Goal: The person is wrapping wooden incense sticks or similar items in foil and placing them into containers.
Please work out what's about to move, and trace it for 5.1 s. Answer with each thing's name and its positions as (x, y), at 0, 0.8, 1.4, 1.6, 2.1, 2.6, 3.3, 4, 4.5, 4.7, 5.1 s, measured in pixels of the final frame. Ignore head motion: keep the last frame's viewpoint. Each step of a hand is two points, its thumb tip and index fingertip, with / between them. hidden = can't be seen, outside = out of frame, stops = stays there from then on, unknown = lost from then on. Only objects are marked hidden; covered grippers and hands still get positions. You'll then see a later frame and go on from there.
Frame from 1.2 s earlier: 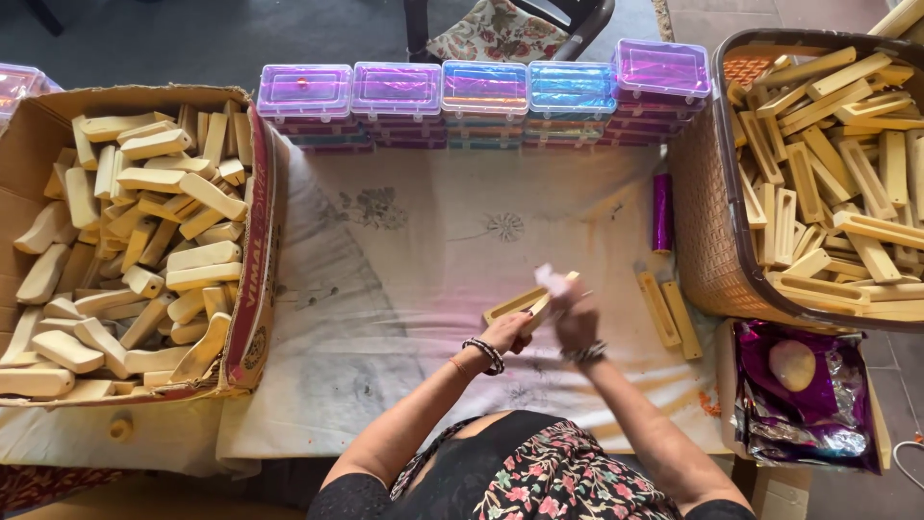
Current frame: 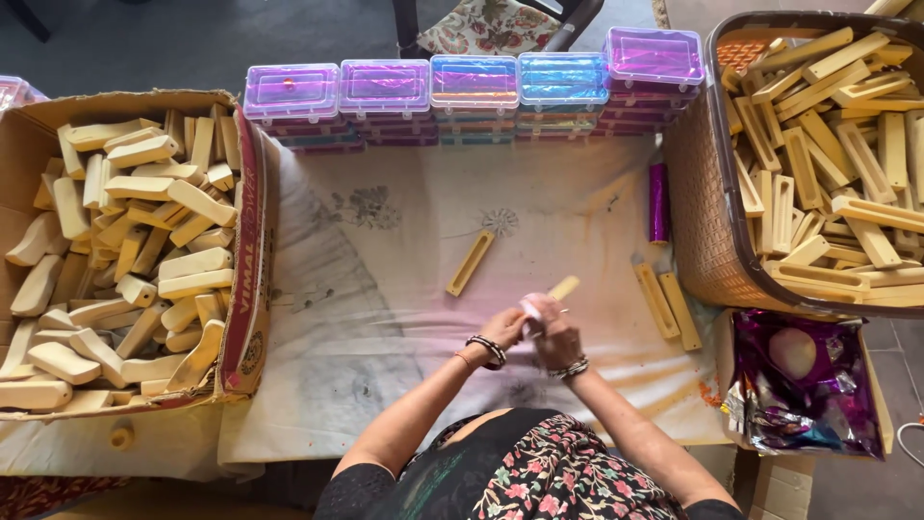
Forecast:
slotted wooden block: (549, 302) (548, 308) (510, 297) (510, 297) (510, 297) (510, 297) (510, 297) (514, 292) (547, 316) (541, 292) (554, 310)
slotted wooden block: (471, 263) (471, 263) (471, 263) (479, 265) (549, 321) (552, 309) (549, 322) (473, 254) stops
small white cloth: (536, 308) (567, 293) (590, 326) (568, 327) (574, 294) (565, 284) (571, 295) (576, 319) (574, 292) (585, 303) (582, 285)
left hand: (527, 317)/(524, 320) (541, 325)/(529, 311) (473, 289)/(453, 268) (471, 286)/(460, 282) (530, 328)/(531, 349) (546, 332)/(537, 316) (531, 326)/(529, 344) (501, 313)/(494, 298) (531, 321)/(529, 338) (522, 312)/(523, 314) (538, 336)/(531, 315)
right hand: (529, 315)/(529, 300) (570, 270)/(548, 282) (559, 333)/(567, 307) (565, 328)/(565, 315) (575, 282)/(569, 284) (578, 262)/(562, 278) (564, 288)/(562, 293) (576, 322)/(570, 310) (566, 294)/(559, 298) (607, 276)/(586, 288) (596, 266)/(579, 273)

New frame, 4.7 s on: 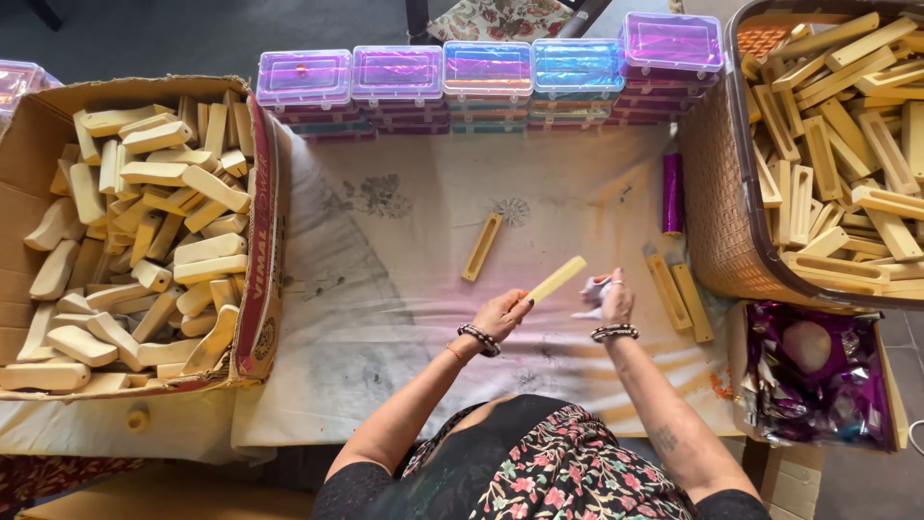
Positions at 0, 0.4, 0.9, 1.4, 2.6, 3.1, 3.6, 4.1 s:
slotted wooden block: (552, 283) (565, 301) (515, 273) (515, 273) (515, 273) (517, 271) (584, 293) (542, 278)
slotted wooden block: (482, 247) (482, 247) (482, 247) (564, 280) (519, 253) (474, 230) stops
small white cloth: (595, 295) (592, 277) (591, 296) (538, 278) (602, 270) (583, 307) (551, 310) (558, 305)
left hand: (531, 302)/(532, 305) (547, 327)/(540, 306) (479, 270)/(466, 244) (530, 293)/(537, 302) (499, 281)/(499, 274) (499, 297)/(492, 275) (547, 307)/(550, 323) (533, 299)/(525, 284)
right hand: (618, 267)/(596, 279) (606, 257)/(589, 264) (576, 318)/(584, 292) (537, 302)/(548, 288) (627, 252)/(614, 254) (575, 327)/(573, 306) (547, 299)/(542, 298) (572, 279)/(553, 284)

